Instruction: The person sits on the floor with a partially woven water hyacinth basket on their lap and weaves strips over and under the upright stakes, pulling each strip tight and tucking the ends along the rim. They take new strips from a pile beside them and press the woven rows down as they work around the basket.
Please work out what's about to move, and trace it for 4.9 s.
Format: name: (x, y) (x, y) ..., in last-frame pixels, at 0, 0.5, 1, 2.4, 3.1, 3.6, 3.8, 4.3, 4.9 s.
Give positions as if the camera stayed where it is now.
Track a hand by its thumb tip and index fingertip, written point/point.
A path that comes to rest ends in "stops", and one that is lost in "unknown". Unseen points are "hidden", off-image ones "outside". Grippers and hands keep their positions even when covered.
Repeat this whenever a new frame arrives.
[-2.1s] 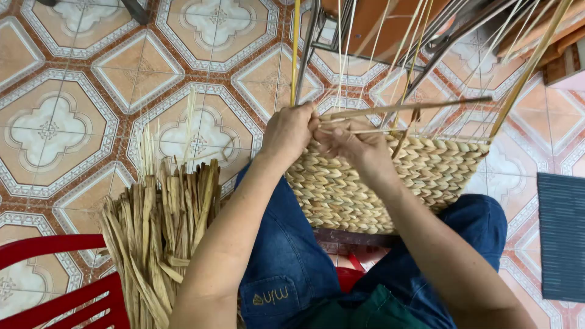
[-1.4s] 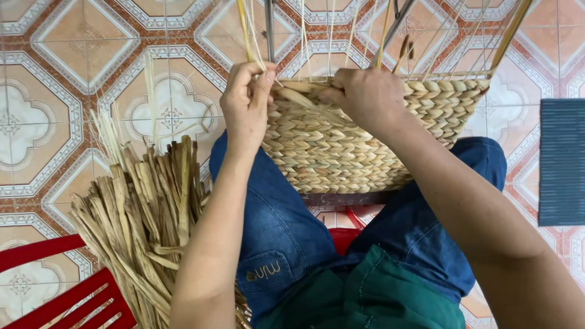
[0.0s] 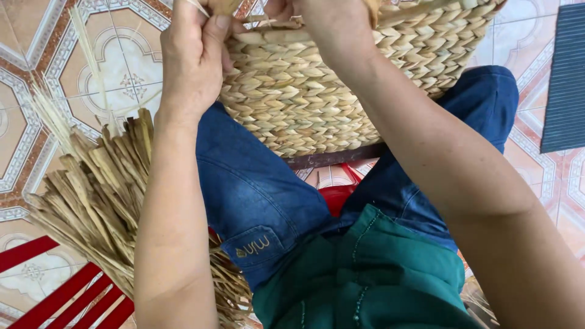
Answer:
partially woven water hyacinth basket: (338, 78) (342, 82) (341, 89) (338, 91) stops
dried water hyacinth strip: (274, 35) (321, 80) (326, 94) (303, 11) outside (296, 73) (291, 61) (308, 16) outside
left hand: (223, 6)/outside (244, 25)/(245, 11) (238, 18)/(245, 22) (257, 35)/(255, 35) (271, 33)/(269, 33) (251, 29)/(257, 27) (256, 36)/(246, 20) (283, 39)/(277, 29) (265, 23)/(259, 22)
right hand: outside/(271, 4) outside (304, 50)/(333, 43) (288, 44)/(278, 20) (298, 37)/(286, 25) (302, 28)/(311, 29) (287, 57)/(302, 38) outside (312, 33)/(309, 15)

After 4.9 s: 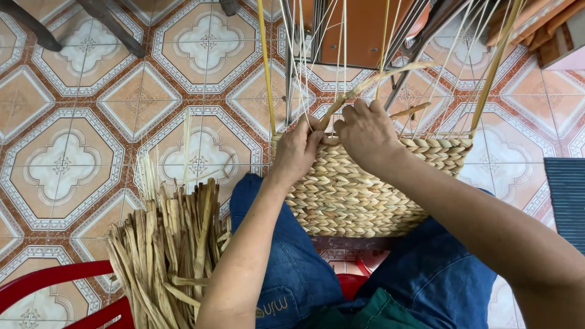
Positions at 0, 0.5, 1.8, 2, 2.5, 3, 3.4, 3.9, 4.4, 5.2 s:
dried water hyacinth strip: (370, 82) (375, 70) (354, 184) (357, 183) (362, 180) (391, 128) (385, 111) (371, 162) (369, 159) (408, 99)
left hand: (321, 131)/(317, 129) (320, 128)/(317, 125) (324, 133)/(331, 128) (324, 136)/(325, 131) (328, 144)/(319, 127) (339, 139)/(338, 134) (342, 132)/(341, 132) (343, 133)/(348, 130) (347, 130)/(340, 126) (354, 131)/(351, 128)
right hand: (352, 141)/(351, 130) (360, 120)/(362, 110) (351, 142)/(358, 132) (349, 146)/(354, 133) (354, 146)/(349, 137) (368, 137)/(359, 133) (348, 146)/(347, 140) (365, 152)/(384, 148) (366, 170)/(374, 163) (378, 137)/(367, 137)

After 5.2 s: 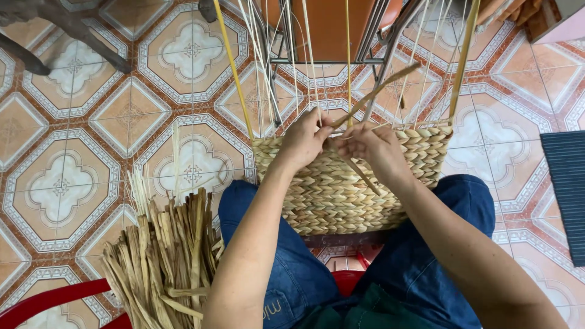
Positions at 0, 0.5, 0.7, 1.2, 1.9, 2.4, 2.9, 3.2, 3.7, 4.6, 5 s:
dried water hyacinth strip: (375, 93) (357, 136) (361, 137) (359, 144) (358, 184) (370, 181) (370, 177) (393, 150) stops
left hand: (332, 130)/(329, 127) (338, 132)/(341, 132) (329, 134)/(325, 130) (339, 147)/(335, 132) (336, 151)/(328, 150) (348, 148)/(334, 155) (342, 150)/(333, 148) (300, 147)/(292, 139) (309, 133)/(300, 117) (303, 151)/(303, 138) (270, 150)/(270, 144)
right hand: (355, 133)/(344, 135) (357, 141)/(371, 139) (363, 138)/(372, 136) (368, 146)/(366, 139) (349, 138)/(345, 131) (351, 114)/(345, 112) (352, 135)/(345, 135) (358, 132)/(347, 131) (353, 134)/(353, 135) stops

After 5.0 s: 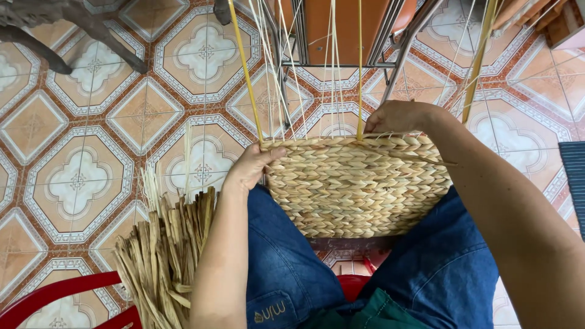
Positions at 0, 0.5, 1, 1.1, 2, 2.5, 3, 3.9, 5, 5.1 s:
dried water hyacinth strip: (409, 157) (409, 157) (409, 157) (409, 157) (409, 157) (409, 157) (406, 169) (406, 181) (383, 123) (372, 121)
left hand: (283, 149)/(283, 143) (293, 156)/(293, 142) (303, 132)/(300, 115) (305, 131)/(303, 118) (307, 146)/(304, 142) (340, 158)/(340, 143) (362, 159)/(368, 143) (368, 150)/(363, 155) (365, 142)/(361, 139) (363, 140)/(362, 137)
right hand: (371, 137)/(368, 138) (372, 140)/(371, 141) (371, 135)/(370, 137) (371, 136)/(370, 136) (371, 136)/(372, 137) (371, 121)/(370, 119) (368, 126)/(364, 124) (376, 114)/(374, 106) (400, 127)/(392, 121) (385, 125)/(383, 115)

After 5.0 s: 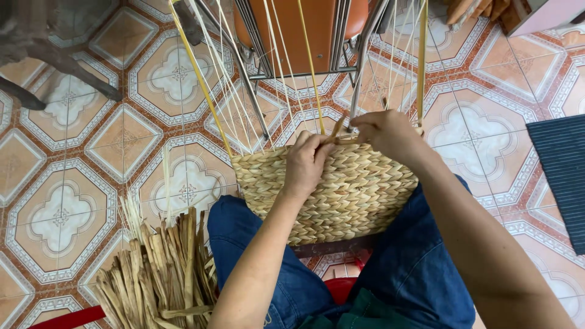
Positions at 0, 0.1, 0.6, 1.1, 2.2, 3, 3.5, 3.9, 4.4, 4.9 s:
partially woven water hyacinth basket: (331, 188) (331, 186) (334, 185) (332, 187) (329, 185) (328, 184) (331, 183) (338, 176) (339, 169) (343, 170)
dried water hyacinth strip: (337, 128) (324, 127) (317, 122) (323, 105) (361, 136) (359, 141) (360, 142) (362, 135) stops
left hand: (333, 146)/(329, 143) (330, 144)/(328, 142) (328, 139)/(331, 136) (329, 136)/(328, 131) (337, 135)/(344, 132) (347, 134)/(347, 135) (349, 129)/(350, 128) (265, 192)/(265, 182) (197, 254)/(186, 256) (173, 258)/(163, 260)
right hand: (363, 128)/(356, 123) (349, 128)/(347, 118) (359, 139)/(354, 126) (346, 140)/(345, 136) (369, 151)/(369, 139) (358, 139)/(358, 130) (365, 136)/(372, 133) (375, 129)/(378, 131) (379, 133)/(379, 133) (383, 132)/(384, 132)

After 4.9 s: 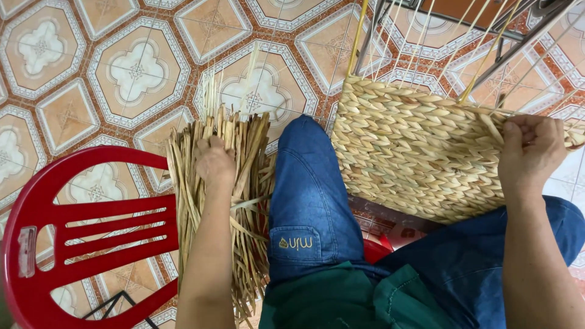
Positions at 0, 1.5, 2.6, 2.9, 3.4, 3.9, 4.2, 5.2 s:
partially woven water hyacinth basket: (437, 154) (448, 159) (437, 164) (439, 164) (435, 162) (433, 169) (434, 166) (449, 157)
long pale water hyacinth strip: hidden (443, 99) (579, 170) outside outside (547, 191) (552, 192) (571, 127)
left hand: (229, 151)/(220, 148) (385, 111)/(390, 97) (476, 133)/(477, 126) (480, 139)/(481, 132) (482, 133)/(490, 119) (480, 124)/(480, 121) (488, 128)/(496, 122) (436, 140)/(444, 123)
right hand: (515, 136)/(516, 138) (507, 138)/(521, 115) (506, 132)/(508, 128) (495, 134)/(503, 131) (504, 172)/(495, 156) (517, 131)/(518, 126) (535, 140)/(541, 127) (523, 142)/(530, 143)

